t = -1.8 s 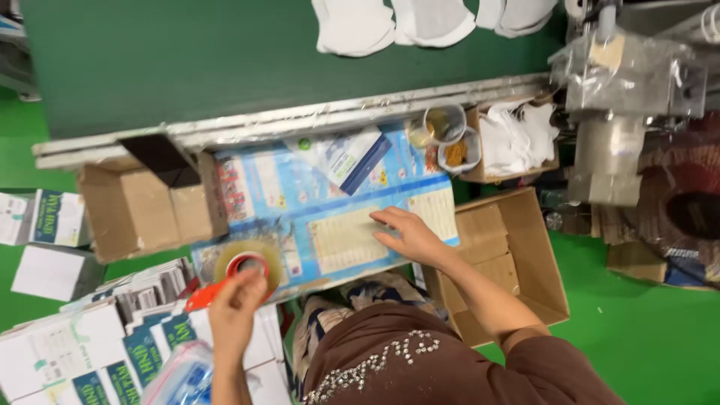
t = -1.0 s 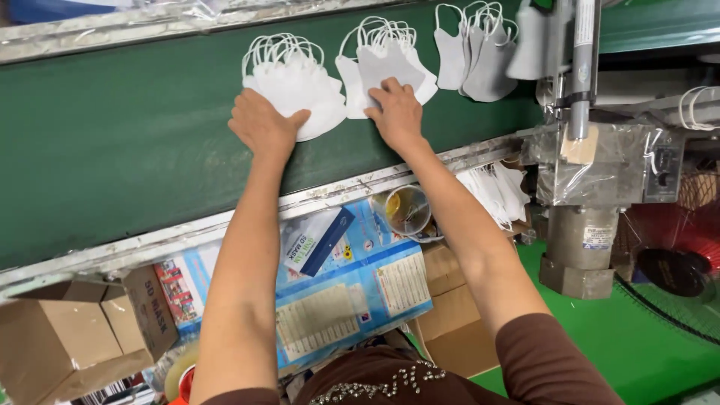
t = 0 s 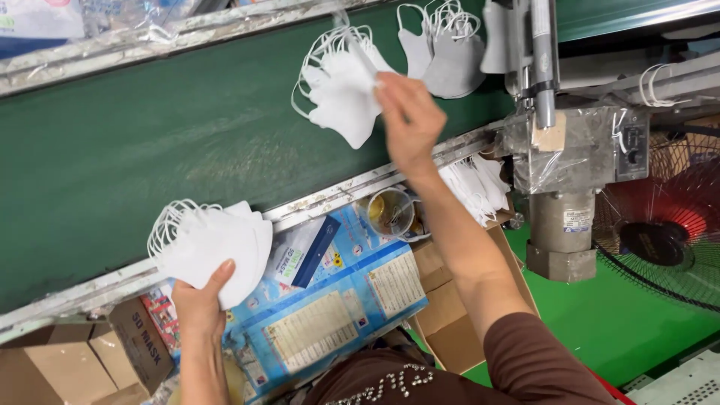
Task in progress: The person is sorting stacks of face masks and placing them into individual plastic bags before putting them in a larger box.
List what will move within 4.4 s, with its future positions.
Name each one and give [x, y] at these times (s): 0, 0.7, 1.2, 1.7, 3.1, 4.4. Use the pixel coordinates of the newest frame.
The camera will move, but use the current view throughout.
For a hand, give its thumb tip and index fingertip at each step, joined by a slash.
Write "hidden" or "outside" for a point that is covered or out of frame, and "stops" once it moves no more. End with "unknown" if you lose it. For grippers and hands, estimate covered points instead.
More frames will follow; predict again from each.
stack of white face masks: [216, 250] [189, 300] [162, 351] [218, 363] [342, 301] [333, 294]
single grey face mask: [360, 52] [483, 37] [440, 88] [440, 88] hidden hidden
left hand: [232, 265]/[211, 242] [218, 303]/[195, 289] [219, 331]/[196, 324] [260, 350]/[239, 322] [335, 358]/[324, 314] [229, 299]/[224, 291]
right hand: [383, 89]/[386, 75] [481, 73]/[490, 58] [266, 296]/[252, 268] [274, 338]/[267, 304] [321, 330]/[317, 301] [344, 306]/[338, 282]

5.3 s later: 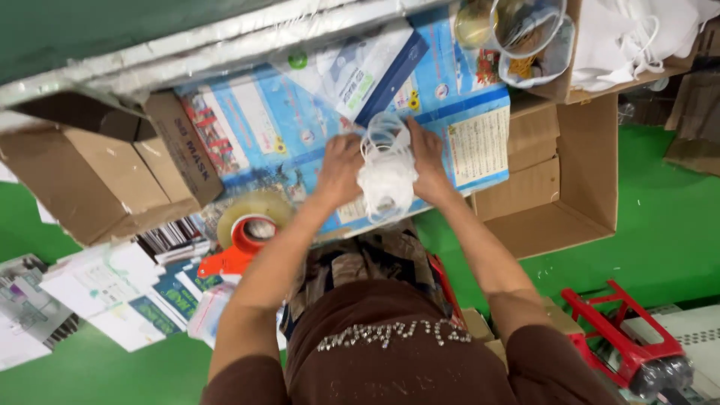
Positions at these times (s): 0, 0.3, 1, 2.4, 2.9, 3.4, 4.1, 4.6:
stack of white face masks: [387, 178] [386, 183] [369, 162] [410, 147] [419, 103] [402, 118] hidden hidden
white and navy mask pouch: [362, 70] [362, 70] [362, 70] [349, 77] [355, 62] [344, 95] [401, 189] [411, 241]
left hand: [363, 174]/[374, 151] [377, 189]/[376, 160] [357, 174]/[364, 162] [372, 107]/[372, 100] [374, 99]/[370, 87] [370, 118]/[366, 112] [408, 201]/[394, 155] [403, 207]/[392, 202]
right hand: [395, 167]/[411, 119] [398, 155]/[388, 147] [402, 206]/[407, 159] [415, 148]/[424, 127] [398, 130]/[397, 110] [379, 123]/[368, 112] [411, 183]/[404, 186] [420, 206]/[423, 197]

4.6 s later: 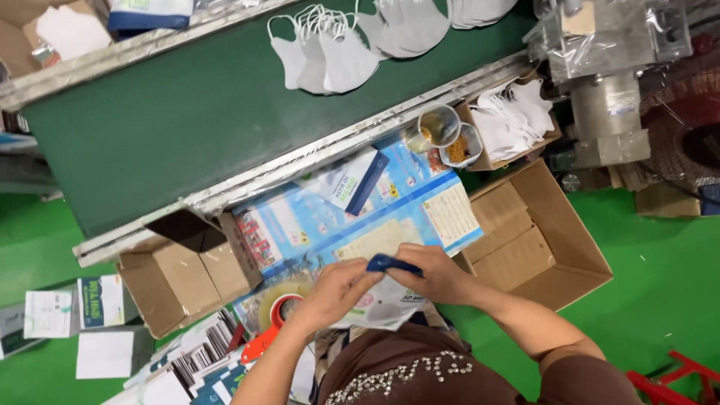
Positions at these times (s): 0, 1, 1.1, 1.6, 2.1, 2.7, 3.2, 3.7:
stack of grey face masks: [326, 60] [326, 60] [326, 60] [326, 60] [326, 60] [250, 78] [372, 145] [521, 158]
white and navy mask pouch: [380, 296] [354, 301] [339, 298] [302, 325] [206, 311] [194, 316] [228, 274] [267, 241]
left hand: [377, 279]/[371, 279] [339, 278]/[330, 277] [334, 275]/[325, 271] [308, 330]/[299, 313] [183, 316]/[185, 310] [163, 326]/[166, 317] [172, 281]/[179, 271] [212, 227]/[226, 212]
right hand: [391, 279]/[392, 272] [391, 291]/[398, 287] [387, 294]/[396, 289] [373, 303]/[380, 298] [251, 164]/[269, 98] [265, 95]/[241, 67] [404, 143]/[398, 116] [537, 178]/[534, 173]

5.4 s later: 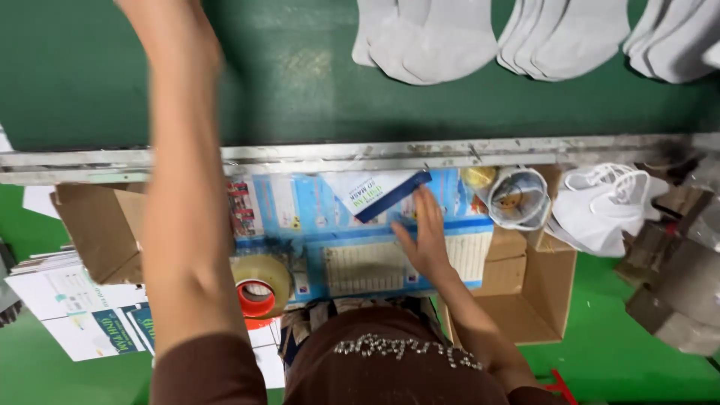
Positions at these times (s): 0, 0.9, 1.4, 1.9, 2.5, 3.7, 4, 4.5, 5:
stack of empty white and navy mask pouches: [377, 192] [352, 222] [141, 251] [160, 219] [186, 257] stops
bundle of clear plastic bags with blue print: [208, 373] [208, 373] [208, 373] [208, 373] [208, 373] [243, 352] [228, 403] outside [414, 278]
right hand: [394, 220]/[415, 189] [392, 219]/[403, 205] [380, 246]/[379, 228] [367, 255]/[365, 237] [376, 304]/[368, 291] [274, 324]/[281, 305] [274, 353]/[268, 328] [386, 336]/[380, 308] [408, 290]/[392, 282]

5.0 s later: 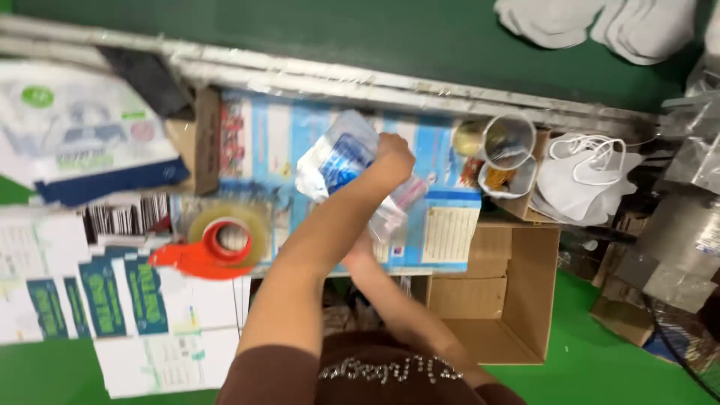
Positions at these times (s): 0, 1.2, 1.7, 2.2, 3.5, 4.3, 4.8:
bundle of clear plastic bags with blue print: [354, 174] [356, 124] [361, 120] [359, 117] [345, 145] [354, 177] [336, 151]
left hand: [403, 170]/[407, 163] [386, 173]/[378, 156] [403, 169]/[389, 147] [380, 140]/[380, 139] [346, 168]/[329, 155] [334, 196]/[326, 162] [328, 174]/[317, 152]
right hand: [349, 203]/[335, 196] [406, 155]/[409, 132] [403, 140]/[406, 135] [394, 149]/[403, 129] [374, 153]/[390, 131] [409, 26]/[412, 28] [405, 144]/[406, 136]

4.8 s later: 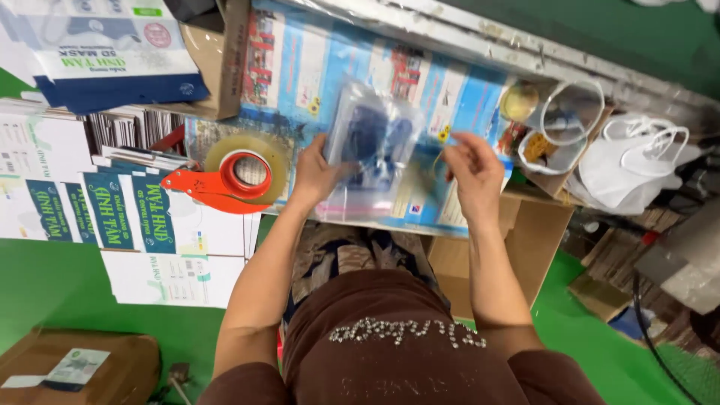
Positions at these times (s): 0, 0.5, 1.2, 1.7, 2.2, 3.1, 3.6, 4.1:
bundle of clear plastic bags with blue print: [369, 152] [355, 122] [373, 128] [370, 127] [355, 123] [380, 148] [393, 161] [378, 123]
left hand: [353, 169]/[344, 142] [335, 141]/[317, 115] [353, 141]/[343, 125] [351, 142]/[343, 127] [348, 141]/[325, 118] [402, 202]/[400, 170] [376, 163]/[360, 135] [358, 125]/[334, 113]
right hand: [443, 152]/[445, 142] [433, 134]/[430, 126] [370, 117]/[359, 50] [376, 144]/[371, 136] [451, 170]/[453, 156] [408, 162]/[407, 159] [410, 179]/[412, 155] [400, 129]/[421, 99]

